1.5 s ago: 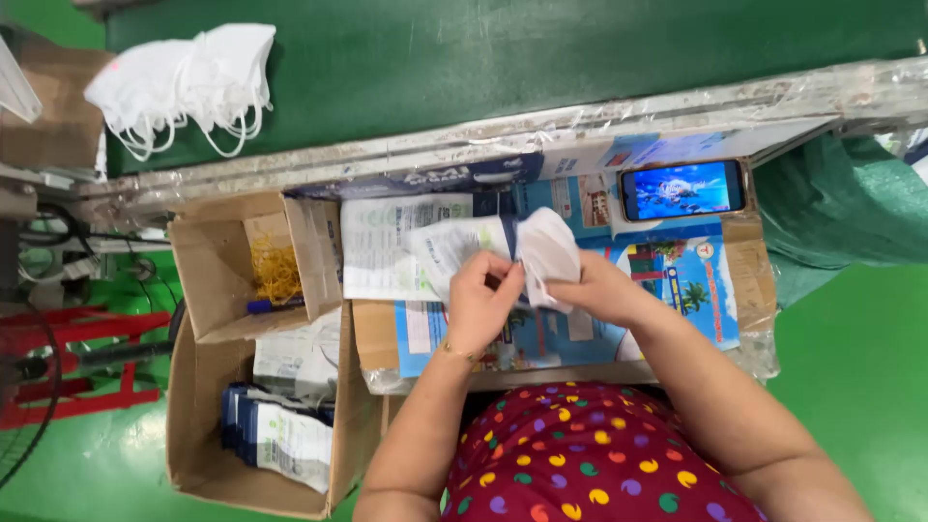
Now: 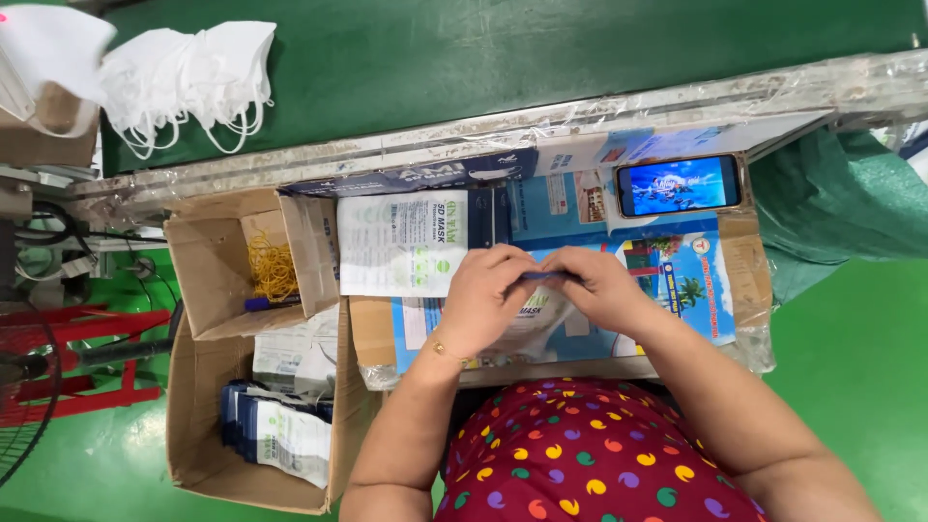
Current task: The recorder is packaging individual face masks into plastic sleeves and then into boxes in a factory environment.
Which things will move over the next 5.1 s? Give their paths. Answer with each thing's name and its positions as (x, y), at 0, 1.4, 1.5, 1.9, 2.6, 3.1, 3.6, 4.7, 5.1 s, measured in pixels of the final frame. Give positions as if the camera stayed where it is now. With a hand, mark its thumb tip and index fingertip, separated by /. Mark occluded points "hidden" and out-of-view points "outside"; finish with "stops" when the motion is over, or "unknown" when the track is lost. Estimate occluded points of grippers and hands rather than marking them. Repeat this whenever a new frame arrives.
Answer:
stack of white face masks: (228, 73) (548, 250) (558, 264) (571, 281) (646, 256) (524, 290) (548, 259) hidden hidden
white and navy mask pouch: (420, 242) (420, 242) (420, 242) (420, 242) (410, 251) (461, 238) (509, 294) (513, 315) (821, 68)
left hand: (529, 286)/(535, 272) (532, 274)/(498, 193) (543, 306)/(534, 220) (550, 282)/(562, 231) (468, 239)/(458, 233) (516, 284)/(500, 268) (515, 253)/(487, 214) (523, 285)/(512, 284) (363, 122)/(303, 70)
right hand: (548, 286)/(542, 270) (583, 273)/(582, 239) (556, 296)/(576, 222) (550, 297)/(551, 267) (643, 246)/(634, 236) (538, 283)/(541, 265) (551, 298)/(543, 275) (548, 295)/(555, 287) (816, 176)/(797, 165)

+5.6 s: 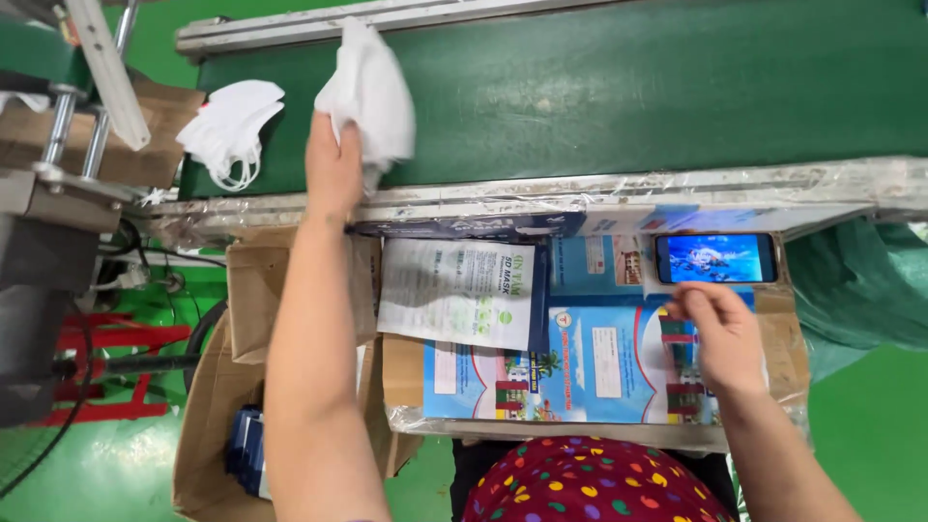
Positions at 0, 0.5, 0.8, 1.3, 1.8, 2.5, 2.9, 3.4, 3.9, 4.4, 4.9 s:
stack of white face masks: (368, 99) (592, 276) (594, 319) (592, 337) (596, 311) (660, 368) (669, 338) (569, 336) (602, 321) (591, 336) hidden
white and navy mask pouch: (461, 293) (461, 293) (461, 293) (461, 293) (461, 293) (461, 293) (465, 298) (546, 292) (536, 319) (559, 360) (566, 361)
left hand: (354, 123)/(348, 100) (555, 306)/(525, 236) (561, 335)/(577, 305) (564, 330)/(579, 312) (583, 323)/(581, 271) (532, 305)/(528, 279) (531, 299)/(519, 294) (561, 328)/(550, 317) (582, 338)/(573, 337) (555, 301)/(550, 303) (565, 324)/(563, 317)
right hand: (694, 294)/(684, 285) (609, 307)/(612, 274) (582, 349)/(606, 283) (590, 359)/(596, 299) (597, 345)/(606, 301) (697, 364)/(674, 350) (663, 350)/(660, 317) (582, 329)/(586, 313) (587, 343)/(579, 325) (593, 372)/(574, 346) (600, 360)/(589, 342)

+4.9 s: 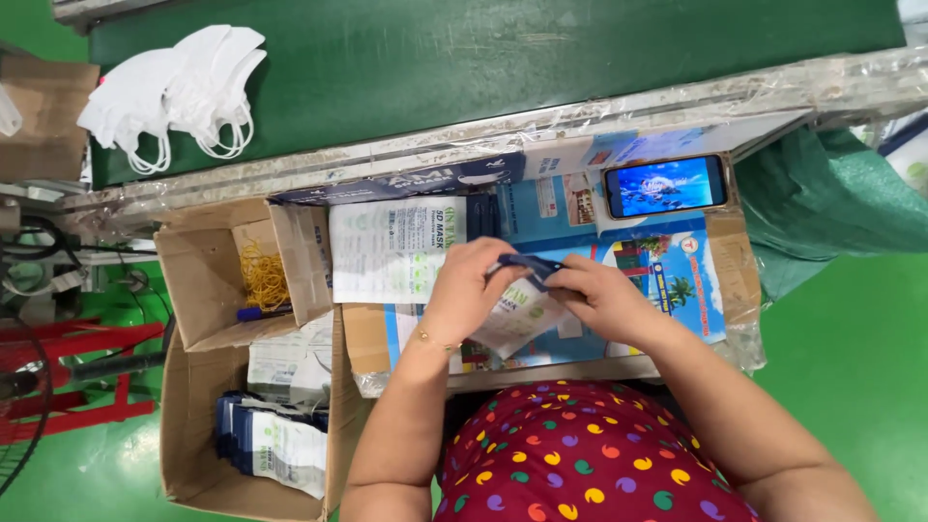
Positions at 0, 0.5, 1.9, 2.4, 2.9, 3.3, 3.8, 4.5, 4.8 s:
white and navy mask pouch: (516, 307) (528, 317) outside outside hidden hidden hidden hidden hidden
stack of white face masks: (212, 80) (212, 80) (251, 50) (492, 173) (547, 254) (553, 271) (663, 288) (507, 293) (562, 260)
white and navy mask pouch: (406, 249) (406, 249) (406, 249) (406, 249) (406, 249) (406, 249) (402, 261) (462, 240) (484, 246)
left hand: (520, 270)/(517, 263) (518, 285)/(515, 274) (288, 104)/(246, 68) (462, 198)/(469, 165) (525, 288)/(530, 220) (532, 303)/(545, 238) (480, 269)/(469, 243) (503, 265)/(490, 258) (524, 279)/(516, 278)
right hand: (561, 302)/(549, 285) (567, 290)/(561, 284) (639, 225)/(630, 219) (613, 214)/(605, 161) (552, 279)/(553, 246) (537, 296)/(539, 251) (611, 264)/(607, 255) (525, 293)/(526, 274) (544, 259)/(550, 246)

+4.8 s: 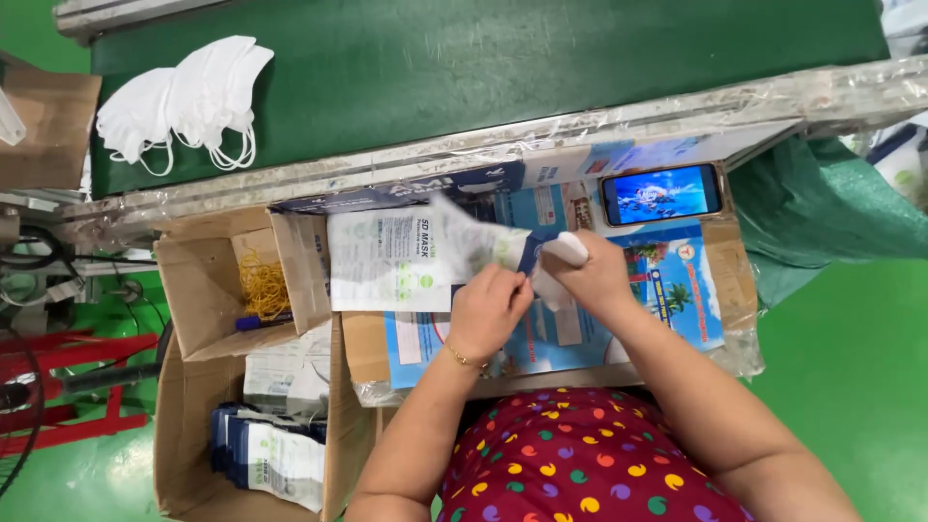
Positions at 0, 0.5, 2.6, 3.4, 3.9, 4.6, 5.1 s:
stack of white face masks: (563, 261) (541, 269) hidden hidden hidden hidden hidden
white and navy mask pouch: (486, 246) (517, 323) hidden hidden hidden hidden hidden
left hand: (525, 281)/(517, 281) (508, 259)/(503, 255) (450, 239)/(424, 218) (456, 232)/(431, 208) stops
right hand: (544, 262)/(550, 248) (549, 304)/(537, 278) (459, 506)/(353, 505) (645, 390)/(445, 343) (652, 246)/(477, 211) (724, 225)/(664, 372) unknown

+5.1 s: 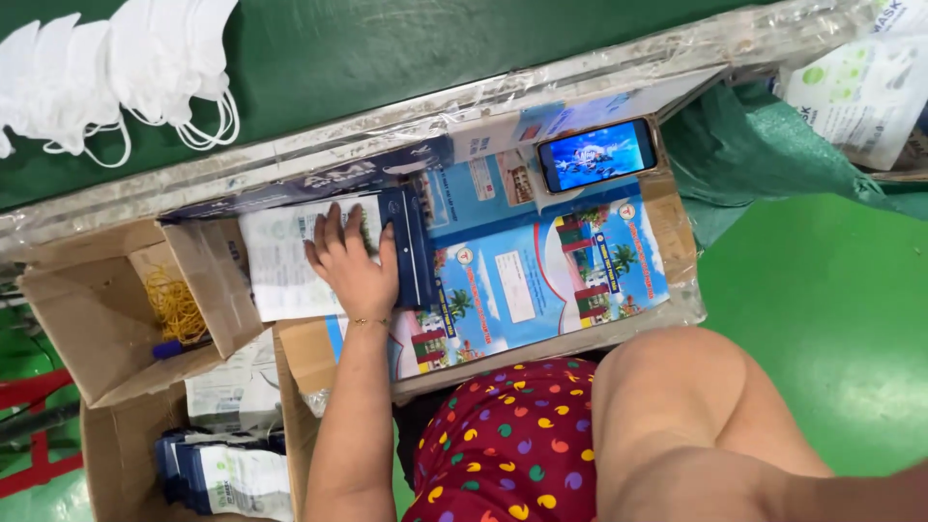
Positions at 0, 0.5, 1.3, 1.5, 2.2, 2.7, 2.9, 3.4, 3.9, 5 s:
stack of white face masks: (168, 51) (168, 51) (168, 51) (167, 42) (465, 254) (477, 276) (667, 321) (532, 217) (451, 299) (479, 285)
white and navy mask pouch: (322, 257) (322, 257) (322, 257) (322, 257) (322, 257) (322, 257) (322, 257) (322, 282) (371, 280) (445, 330)
left hand: (389, 231)/(359, 210) (393, 229)/(363, 208) (233, 107)/(133, 37) (195, 86)/(153, 32) (461, 295)/(429, 209) (447, 291)/(448, 241) (397, 274)/(385, 244) (382, 256)/(372, 262) (439, 290)/(425, 286) (433, 274)/(428, 270)

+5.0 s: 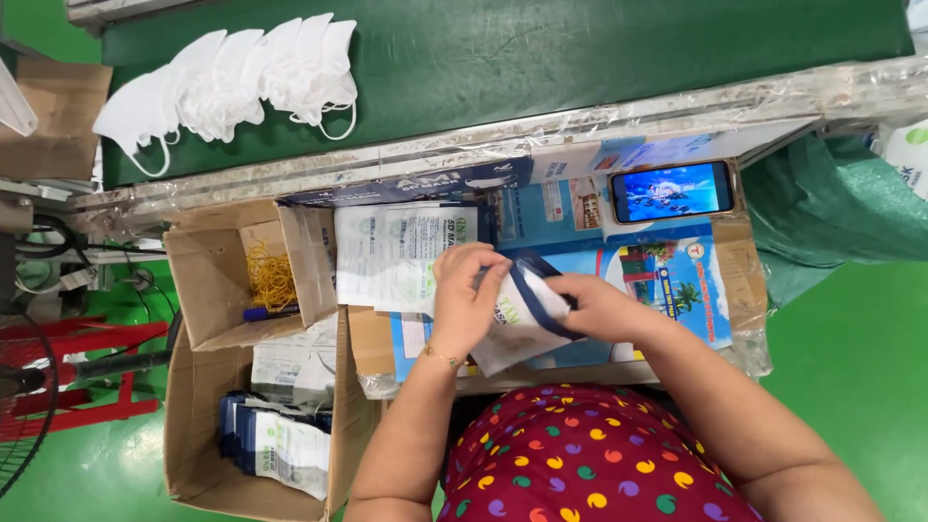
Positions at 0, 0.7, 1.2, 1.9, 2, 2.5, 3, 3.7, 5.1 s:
white and navy mask pouch: (515, 322) (529, 318) (599, 204) hidden hidden hidden hidden hidden hidden
stack of white face masks: (309, 68) (309, 68) (309, 68) (505, 196) (542, 241) (553, 272) (575, 303) (540, 364) hidden
white and navy mask pouch: (420, 260) (420, 260) (420, 260) (420, 260) (420, 260) (420, 260) (420, 260) (413, 259) (519, 330)
left hand: (507, 272)/(504, 267) (524, 287)/(523, 278) (475, 216)/(467, 200) (480, 224)/(487, 202) (512, 267)/(510, 229) (537, 300)/(546, 240) (489, 274)/(487, 240) (489, 259)/(478, 260) (522, 289)/(522, 280)
right hand: (555, 322)/(540, 308) (544, 308)/(542, 274) (676, 243)/(670, 232) (588, 266)/(613, 185) (564, 272)/(572, 216) (544, 301)/(544, 262) (579, 306)/(565, 285) (571, 321)/(561, 308) (553, 303)/(549, 283)

